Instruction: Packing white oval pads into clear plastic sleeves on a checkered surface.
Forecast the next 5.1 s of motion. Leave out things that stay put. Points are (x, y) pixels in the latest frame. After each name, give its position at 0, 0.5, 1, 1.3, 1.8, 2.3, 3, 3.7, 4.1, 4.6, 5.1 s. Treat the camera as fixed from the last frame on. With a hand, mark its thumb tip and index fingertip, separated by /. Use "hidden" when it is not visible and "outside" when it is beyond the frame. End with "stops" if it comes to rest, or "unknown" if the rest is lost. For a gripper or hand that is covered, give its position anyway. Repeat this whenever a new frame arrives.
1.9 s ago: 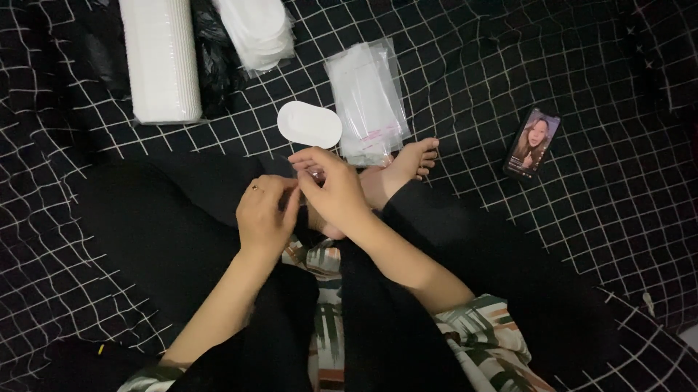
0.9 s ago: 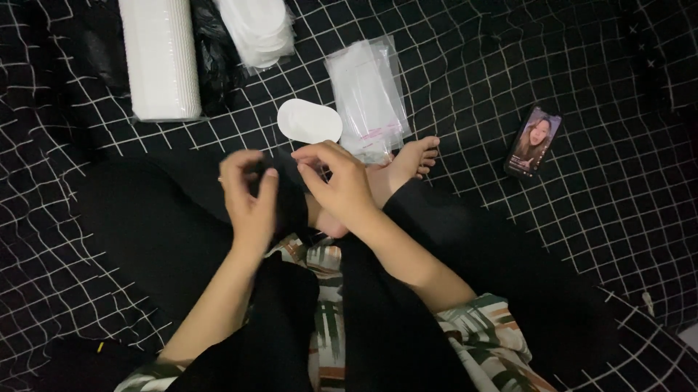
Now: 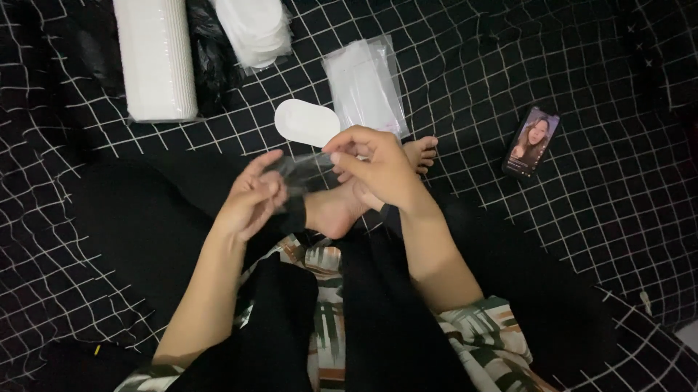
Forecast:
clear plastic sleeve: (304, 172) (296, 171) (289, 164) (285, 160) (288, 163) (297, 161) (301, 171) (311, 170) (314, 170) stops
left hand: (278, 189)/(278, 154) (266, 168)/(257, 156) (273, 172)/(264, 158) (264, 166)/(259, 162) (266, 167)/(264, 164) (270, 169)/(263, 160) (282, 180)/(277, 162) (286, 179)/(281, 164) stops
right hand: (332, 159)/(324, 151) (331, 161)/(324, 130) (332, 155)/(328, 131) (322, 166)/(319, 134) (329, 154)/(327, 127) (331, 152)/(331, 129) (330, 151)/(328, 145) stops

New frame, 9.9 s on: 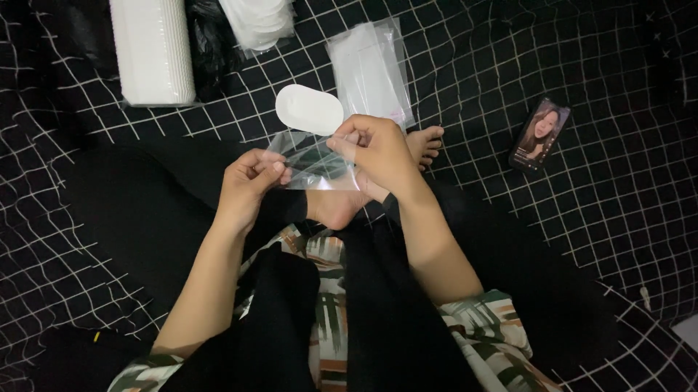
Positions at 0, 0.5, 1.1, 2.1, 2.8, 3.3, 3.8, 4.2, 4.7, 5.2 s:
clear plastic sleeve: (317, 161) (316, 161) (317, 162) (316, 162) (314, 161) (314, 162) (303, 158) (299, 156) (296, 156) (292, 152)
left hand: (282, 164)/(283, 158) (282, 164)/(283, 158) (282, 164)/(283, 160) (282, 164)/(283, 160) (278, 161)/(281, 160) (283, 165)/(286, 163) (270, 156)/(278, 164) (267, 153)/(275, 161) (264, 150)/(271, 160) (258, 149)/(263, 159)
right hand: (331, 141)/(332, 138) (330, 143)/(331, 138) (330, 142)/(332, 138) (331, 144)/(332, 139) (332, 143)/(331, 139) (331, 144)/(330, 141) (329, 150)/(327, 133) (329, 157)/(318, 118) (334, 156)/(318, 122) (348, 140)/(338, 105)

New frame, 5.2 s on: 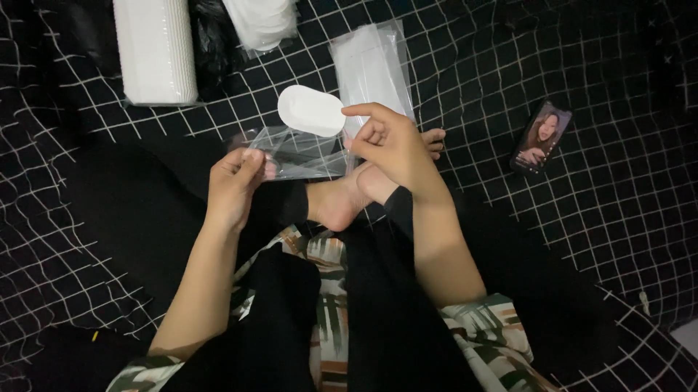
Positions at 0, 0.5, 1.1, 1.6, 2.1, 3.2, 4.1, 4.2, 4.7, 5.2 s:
clear plastic sleeve: (294, 154) (294, 152) (296, 146) (308, 158) (300, 179) (303, 167) (298, 158) (298, 158) (306, 161) (307, 158)
left hand: (260, 150)/(265, 160) (260, 151)/(267, 157) (255, 148)/(257, 135) (236, 141)/(263, 132) (256, 163)/(254, 128) (274, 163)/(273, 145) (267, 155)/(270, 152) (268, 155)/(270, 151) (276, 162)/(278, 150) (283, 165)/(282, 148)
right hand: (351, 143)/(341, 107) (345, 146)/(339, 119) (339, 141)/(334, 135) (334, 155)/(326, 167) (337, 175)/(334, 184) (331, 151)/(328, 106) (340, 147)/(334, 102) (339, 149)/(332, 102) (334, 139)/(329, 132) (334, 134)/(332, 129)

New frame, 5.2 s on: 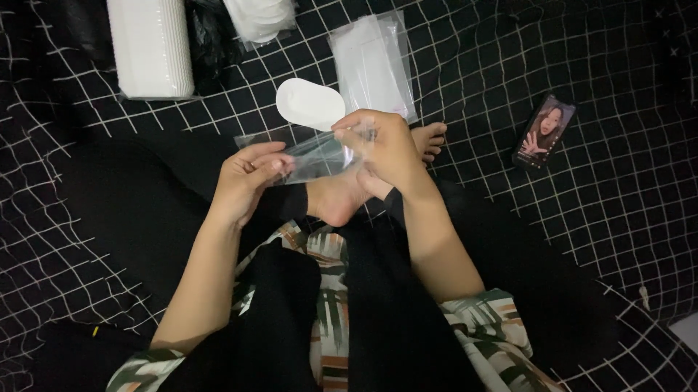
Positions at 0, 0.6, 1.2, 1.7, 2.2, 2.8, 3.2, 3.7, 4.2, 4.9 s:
clear plastic sleeve: (306, 155) (299, 153) (302, 155) (300, 152) (305, 157) (304, 156) (304, 155) (305, 155) (301, 151) (288, 136)
left hand: (282, 161)/(281, 144) (272, 155)/(273, 146) (278, 160)/(278, 149) (274, 154)/(274, 151) (277, 159)/(283, 159) (278, 156)/(279, 159) (277, 155)/(278, 157) (278, 155)/(281, 156) (281, 149)/(280, 151) (258, 140)/(263, 139)
right hand: (334, 130)/(332, 125) (330, 152)/(325, 134) (325, 160)/(324, 135) (328, 151)/(329, 125) (328, 145)/(324, 136) (332, 137)/(329, 133) (331, 136)/(330, 130) (328, 141)/(325, 129) (329, 133)/(325, 115) (347, 112)/(346, 88)

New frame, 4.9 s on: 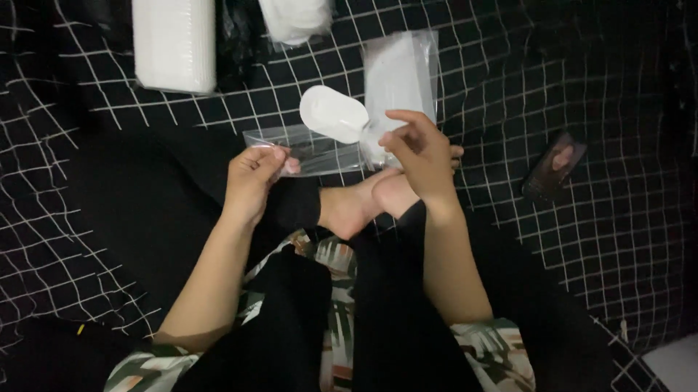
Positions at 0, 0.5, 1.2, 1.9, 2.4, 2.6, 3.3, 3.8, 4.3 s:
clear plastic sleeve: (314, 149) (265, 112) (225, 96) stops
left hand: (283, 151)/(288, 149) (234, 126)/(237, 125) (190, 108)/(196, 107) (185, 106)/(195, 107) (187, 106)/(197, 106) stops
right hand: (384, 137)/(387, 113) (360, 149)/(360, 131) (333, 141)/(333, 123) (338, 132)/(341, 128) (336, 127)/(343, 124) (337, 135)/(343, 137) (325, 154)/(332, 146) stops

